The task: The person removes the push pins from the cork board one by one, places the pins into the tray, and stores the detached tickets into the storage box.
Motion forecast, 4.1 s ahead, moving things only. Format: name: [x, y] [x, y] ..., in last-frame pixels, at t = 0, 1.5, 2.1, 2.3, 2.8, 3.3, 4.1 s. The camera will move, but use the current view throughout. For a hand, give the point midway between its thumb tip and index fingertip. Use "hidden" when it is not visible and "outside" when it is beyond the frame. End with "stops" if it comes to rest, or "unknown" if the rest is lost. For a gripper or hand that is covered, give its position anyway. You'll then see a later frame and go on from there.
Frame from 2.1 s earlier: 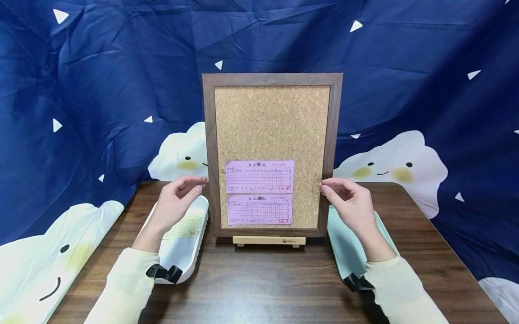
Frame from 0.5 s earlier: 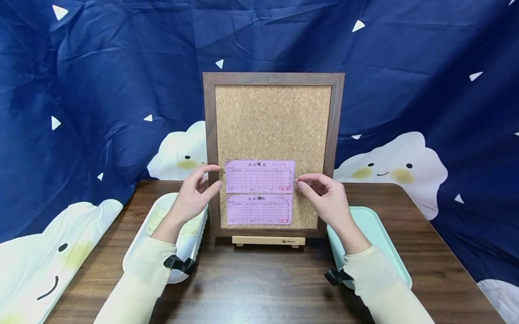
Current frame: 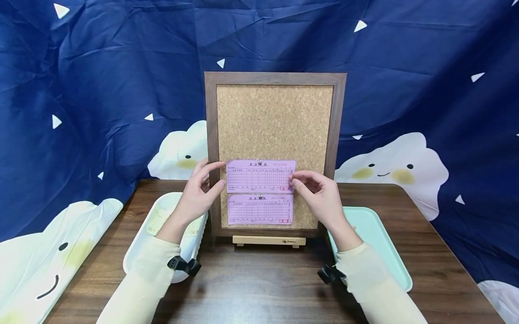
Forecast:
left hand: [232, 173] [241, 180] stops
right hand: [299, 179] [280, 171] [274, 167] [272, 167] [267, 164] stops

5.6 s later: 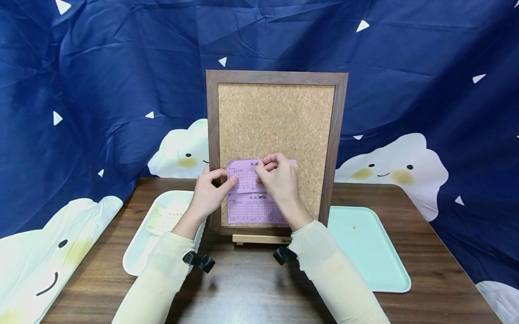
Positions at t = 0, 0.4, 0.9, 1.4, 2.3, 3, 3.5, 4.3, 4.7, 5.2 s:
purple paper ticket: [256, 176] [257, 177] [257, 176] [257, 174] [250, 174] [243, 173] [239, 171] [234, 173] [232, 173] [226, 173]
small push pin: [260, 162] [261, 163] [261, 163] [263, 163] [266, 164] [269, 165] [272, 166] [274, 166] [277, 166] [285, 169]
left hand: [243, 179] [243, 179] [243, 179] [238, 177] [231, 177] [225, 176] [220, 176] [214, 172] [211, 172] [206, 171]
right hand: [267, 164] [268, 165] [267, 166] [269, 166] [273, 168] [276, 168] [277, 168] [282, 168] [284, 168] [291, 170]

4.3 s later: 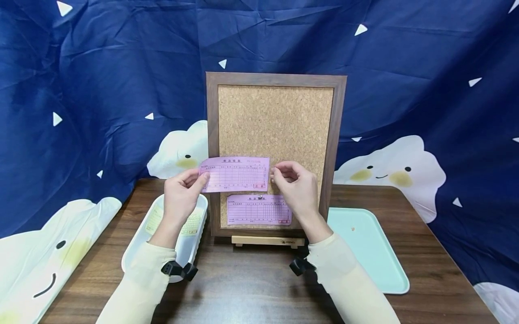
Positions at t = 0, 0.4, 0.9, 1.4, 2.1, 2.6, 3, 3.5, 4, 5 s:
purple paper ticket: [234, 175] [231, 175] [226, 174] [223, 174] [217, 175] [213, 175] [208, 178] [203, 178] [196, 179] [186, 183]
small push pin: [273, 167] [277, 167] [284, 170] [288, 171] [296, 173] [304, 173] [310, 175] [319, 178] [327, 180] [340, 188]
left hand: [214, 173] [211, 173] [206, 172] [203, 173] [197, 175] [193, 176] [188, 177] [182, 178] [176, 179] [164, 184]
right hand: [281, 169] [283, 169] [290, 172] [294, 173] [302, 176] [312, 176] [319, 177] [327, 180] [334, 182] [348, 189]

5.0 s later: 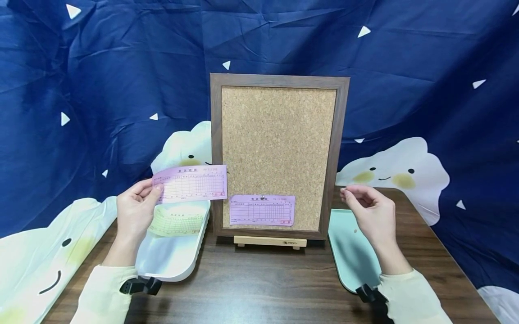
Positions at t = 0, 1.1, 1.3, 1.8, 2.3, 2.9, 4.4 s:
purple paper ticket: [190, 183] [178, 189] [176, 190] [170, 195] [166, 201] [165, 213] [172, 224]
small push pin: [342, 189] [351, 203] [352, 205] [355, 211] [359, 217] [362, 225] [359, 239]
left hand: [168, 183] [156, 189] [154, 191] [149, 195] [141, 198] [144, 208] [154, 217]
right hand: [351, 191] [359, 205] [360, 207] [362, 212] [366, 219] [369, 225] [367, 239]

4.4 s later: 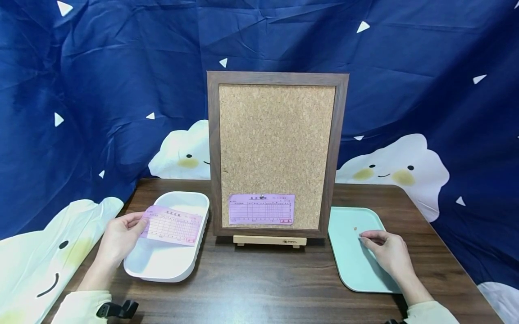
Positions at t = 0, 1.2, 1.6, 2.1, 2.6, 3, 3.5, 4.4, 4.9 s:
purple paper ticket: [171, 225] [171, 234] stops
left hand: [153, 217] [156, 218] [156, 217] [152, 214] [153, 206] [157, 205] [161, 206] [169, 207] [175, 207]
right hand: [367, 237] [367, 236] [368, 236] [370, 234] [375, 224] [377, 220] [376, 217] [365, 213] [360, 211]

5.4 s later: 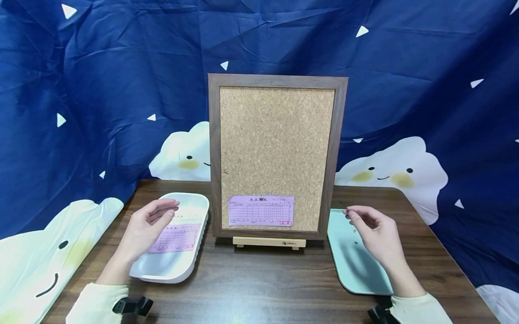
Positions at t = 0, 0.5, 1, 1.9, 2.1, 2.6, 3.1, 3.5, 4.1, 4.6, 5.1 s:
left hand: [183, 207] [191, 206] [200, 205] [213, 204] [216, 203] [221, 204] [225, 204] [229, 203] [233, 204] [236, 206] [241, 205]
right hand: [354, 211] [345, 207] [336, 206] [323, 203] [320, 203] [310, 201] [301, 202] [294, 203] [287, 203] [281, 204] [274, 203]

